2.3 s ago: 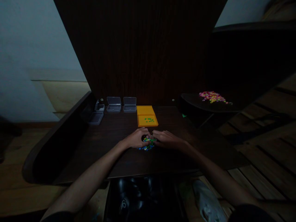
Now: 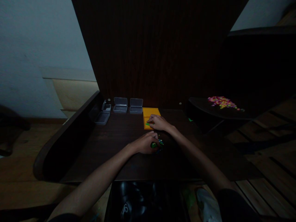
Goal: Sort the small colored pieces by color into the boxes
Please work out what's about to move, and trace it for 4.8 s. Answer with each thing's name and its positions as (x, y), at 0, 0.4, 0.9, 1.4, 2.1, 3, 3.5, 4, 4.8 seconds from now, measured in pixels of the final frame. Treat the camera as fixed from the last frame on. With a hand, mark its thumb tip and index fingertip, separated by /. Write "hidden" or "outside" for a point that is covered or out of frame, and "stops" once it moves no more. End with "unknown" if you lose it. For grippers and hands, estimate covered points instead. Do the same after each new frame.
small green piece: hidden hidden hidden hidden hidden hidden (164, 140) (166, 128) (159, 120)
right hand: (150, 124)/(147, 122) (150, 124)/(147, 123) (149, 121)/(147, 121) (150, 122)/(147, 122) (152, 124)/(148, 123) (163, 145)/(162, 144) (163, 142)/(163, 143) (165, 129)/(165, 128) (160, 121)/(158, 119)

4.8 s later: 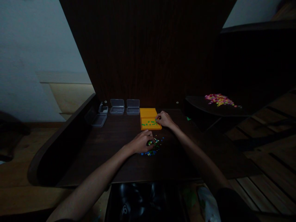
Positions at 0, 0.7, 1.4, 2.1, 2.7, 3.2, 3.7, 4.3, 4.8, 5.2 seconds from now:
small green piece: hidden (154, 143) (153, 142) (149, 134) (149, 133) (148, 130) (145, 122) stops
left hand: (154, 145)/(155, 145) (155, 146)/(157, 146) (153, 143)/(154, 144) (149, 135)/(150, 135) (150, 134)/(152, 132) (148, 131)/(151, 130) (144, 123)/(146, 122) (142, 122)/(146, 121) (144, 124)/(147, 122) (144, 120)/(146, 119)
right hand: (157, 121)/(156, 119) (163, 135)/(162, 135) (162, 141)/(159, 141) (160, 143)/(158, 141) (159, 142)/(158, 142) (159, 143)/(158, 143) (158, 144)/(156, 144) (158, 144)/(157, 143) (159, 143)/(157, 142) (156, 143)/(155, 143)

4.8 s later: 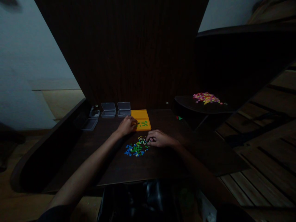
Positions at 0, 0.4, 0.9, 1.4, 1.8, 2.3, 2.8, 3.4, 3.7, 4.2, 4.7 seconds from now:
left hand: (134, 125)/(137, 124) (135, 122)/(137, 121) (135, 123)/(136, 124) (134, 122)/(136, 123) (134, 123)/(136, 123) (133, 123)/(136, 123) (143, 141)/(145, 141) (146, 144)/(147, 145) (147, 144)/(147, 145) (145, 141)/(147, 143) (137, 137)/(140, 139)

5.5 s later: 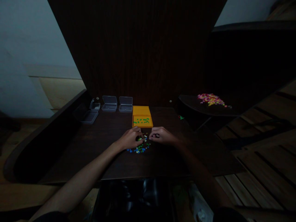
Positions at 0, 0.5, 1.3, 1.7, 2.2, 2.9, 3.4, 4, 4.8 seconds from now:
small green piece: (150, 138) (150, 124) (148, 122) (141, 122) (136, 122) (135, 120) (137, 119) hidden hidden
small green piece: hidden (143, 139) (140, 132) (136, 125) (134, 122) hidden hidden hidden hidden
left hand: (143, 140)/(144, 140) (142, 139)/(144, 140) (140, 132)/(141, 133) (136, 126)/(136, 125) (135, 124)/(135, 120) (133, 122)/(134, 118) (130, 121)/(131, 116) (132, 123)/(134, 122) (142, 141)/(144, 141)
right hand: (150, 139)/(149, 140) (150, 124)/(149, 125) (148, 123)/(148, 123) (140, 123)/(140, 124) (137, 123)/(135, 122) (135, 122)/(135, 122) (137, 119)/(136, 119) (141, 121)/(139, 119) (149, 147)/(148, 146)

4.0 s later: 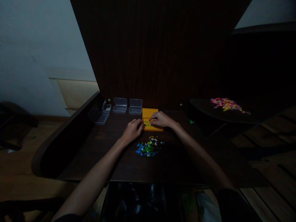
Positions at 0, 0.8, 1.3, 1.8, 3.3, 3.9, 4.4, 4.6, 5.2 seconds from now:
small green piece: hidden hidden (152, 142) (152, 142) (152, 138) (151, 135) (149, 132) (148, 130) (147, 126)
left hand: (142, 125)/(144, 125) (152, 144)/(154, 145) (151, 142)/(152, 142) (151, 142)/(152, 142) (151, 138)/(153, 139) (150, 135)/(151, 137) (149, 133)/(150, 134) (147, 130)/(148, 130) (146, 126)/(146, 127)
right hand: (151, 123)/(149, 122) (159, 151)/(158, 150) (161, 148)/(159, 150) (159, 147)/(159, 149) (160, 146)/(160, 147) (160, 147)/(158, 148) (159, 148)/(159, 146) (159, 149)/(158, 146) (156, 126)/(154, 126)

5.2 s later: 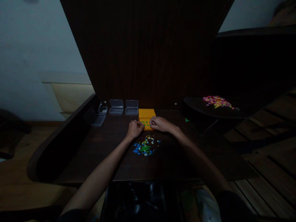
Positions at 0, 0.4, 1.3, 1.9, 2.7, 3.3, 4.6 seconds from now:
left hand: (142, 126)/(143, 127) (141, 125)/(143, 127) (139, 124)/(142, 127) (139, 126)/(143, 128) (142, 128)/(145, 131) (147, 146)/(146, 147) (147, 145)/(149, 147)
right hand: (152, 126)/(151, 125) (149, 126)/(147, 126) (149, 133)/(147, 134) (151, 146)/(149, 148) (151, 148)/(148, 148) (153, 149)/(151, 148) (154, 147)/(153, 147)

